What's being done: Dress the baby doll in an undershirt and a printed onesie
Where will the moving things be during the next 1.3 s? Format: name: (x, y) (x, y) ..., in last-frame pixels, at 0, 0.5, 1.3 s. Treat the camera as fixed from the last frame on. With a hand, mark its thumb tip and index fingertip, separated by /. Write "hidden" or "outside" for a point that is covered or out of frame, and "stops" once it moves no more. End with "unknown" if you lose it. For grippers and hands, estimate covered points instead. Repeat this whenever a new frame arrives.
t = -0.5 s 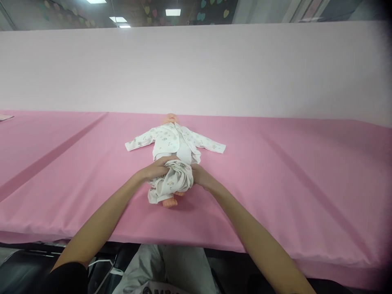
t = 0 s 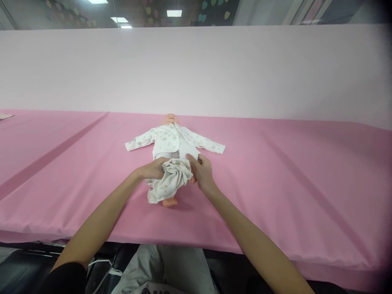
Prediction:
left hand: (168, 179)/(174, 175) (173, 182)/(178, 175) (181, 169)/(180, 161)

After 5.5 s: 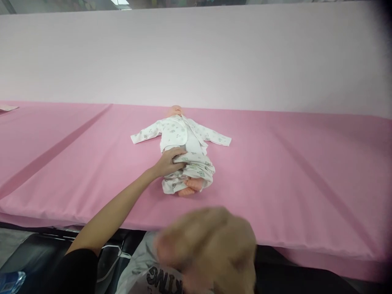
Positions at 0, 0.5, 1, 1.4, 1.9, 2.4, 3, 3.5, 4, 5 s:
white printed baby pants: (189, 171) (187, 171) (187, 171) (187, 171) (187, 171) (186, 172) (187, 161) stops
left hand: (185, 164)/(189, 156) (174, 147)/(178, 148) (180, 137)/(185, 127) (157, 126)/(159, 117) (156, 134)/(159, 126) (181, 153)/(179, 157) (174, 139)/(169, 141) (172, 136)/(166, 138) (168, 130)/(165, 134) (163, 151)/(164, 149)
right hand: (184, 221)/(173, 232) (194, 130)/(195, 132) (200, 128)/(198, 130) (205, 136)/(205, 136) (193, 155)/(190, 158) (191, 157)/(195, 158) (188, 133)/(196, 136) (193, 141)/(203, 141) (194, 131)/(201, 137) (199, 148)/(202, 144)

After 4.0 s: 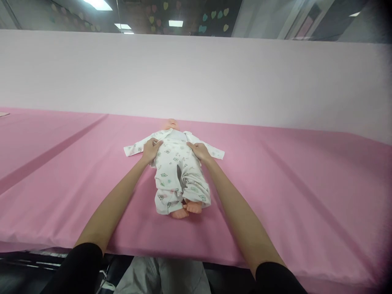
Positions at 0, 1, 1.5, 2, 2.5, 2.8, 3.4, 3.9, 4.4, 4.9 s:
baby doll: (176, 161) (176, 161) (176, 161) (176, 161) (176, 161) (176, 161) (176, 161) (176, 161) (176, 160) (175, 152)
white printed baby pants: (179, 170) (180, 173) (180, 171) (180, 170) (180, 170) (179, 169) (180, 169) (180, 169) (180, 169) (179, 161)
left hand: (162, 141)/(159, 145) (156, 163)/(157, 160) (150, 161)/(155, 158) (152, 152)/(158, 151) (156, 145)/(158, 146) (155, 144)/(158, 145) (158, 145)/(158, 145) (154, 159)/(157, 156) (154, 161)/(155, 157) (161, 156)/(160, 155)
right hand: (187, 143)/(194, 150) (193, 160)/(195, 157) (196, 154)/(198, 153) (198, 150)/(191, 148) (191, 145)/(191, 146) (192, 144)/(192, 146) (191, 143)/(194, 147) (194, 156)/(194, 153) (196, 160)/(194, 156) (190, 151)/(188, 147)

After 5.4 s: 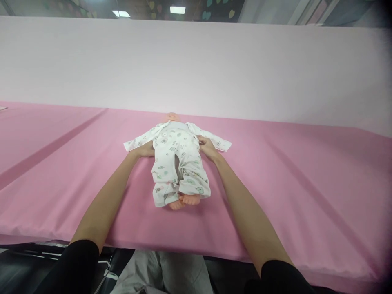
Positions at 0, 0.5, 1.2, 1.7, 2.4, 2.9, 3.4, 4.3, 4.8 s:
white printed long-sleeved baby top: (176, 128) (176, 128) (176, 128) (176, 128) (176, 128) (177, 130) (175, 131) (178, 135) (179, 136)
left hand: (159, 156)/(164, 151) (153, 153)/(154, 152) (158, 149)/(158, 148) (159, 147)/(154, 147) (159, 136)/(160, 136) (163, 129)/(163, 130) (159, 122)/(161, 121) (179, 142)/(175, 129) (179, 141)/(173, 128)
right hand: (195, 147)/(192, 144) (196, 149)/(196, 147) (192, 150)/(197, 149) (194, 146)/(197, 147) (190, 138)/(189, 139) (192, 136)/(197, 132) (197, 144)/(198, 142) (187, 128)/(184, 130) (180, 133)/(179, 135)

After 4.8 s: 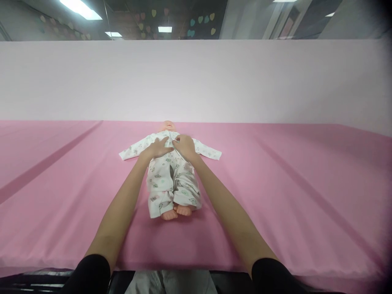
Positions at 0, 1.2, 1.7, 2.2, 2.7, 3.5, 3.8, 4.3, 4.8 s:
left hand: (174, 149)/(168, 137) (168, 132)/(169, 136) (169, 132)/(171, 134) (170, 132)/(171, 133) (171, 130)/(170, 133) (167, 135)/(168, 131) (169, 136)/(169, 130) (167, 140)/(172, 137) (169, 140)/(170, 141)
right hand: (175, 141)/(175, 143) (173, 135)/(173, 136) (176, 132)/(173, 126) (172, 131)/(171, 128) (174, 133)/(170, 130) (173, 136)/(171, 132) (173, 134)/(172, 131) (175, 141)/(175, 141) (177, 140)/(172, 136)

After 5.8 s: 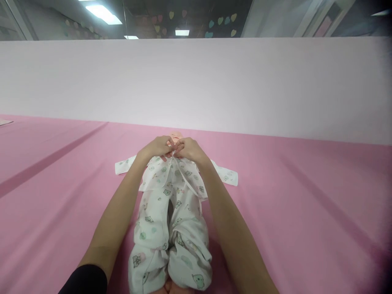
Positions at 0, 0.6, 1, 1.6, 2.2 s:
left hand: (173, 152)/(174, 148) (170, 155)/(172, 149) (170, 165)/(171, 164) (167, 165)/(171, 154) (169, 165)/(171, 153)
right hand: (178, 158)/(175, 151) (177, 154)/(177, 148) (181, 173)/(182, 170) (176, 160)/(172, 153) (173, 166)/(166, 159)

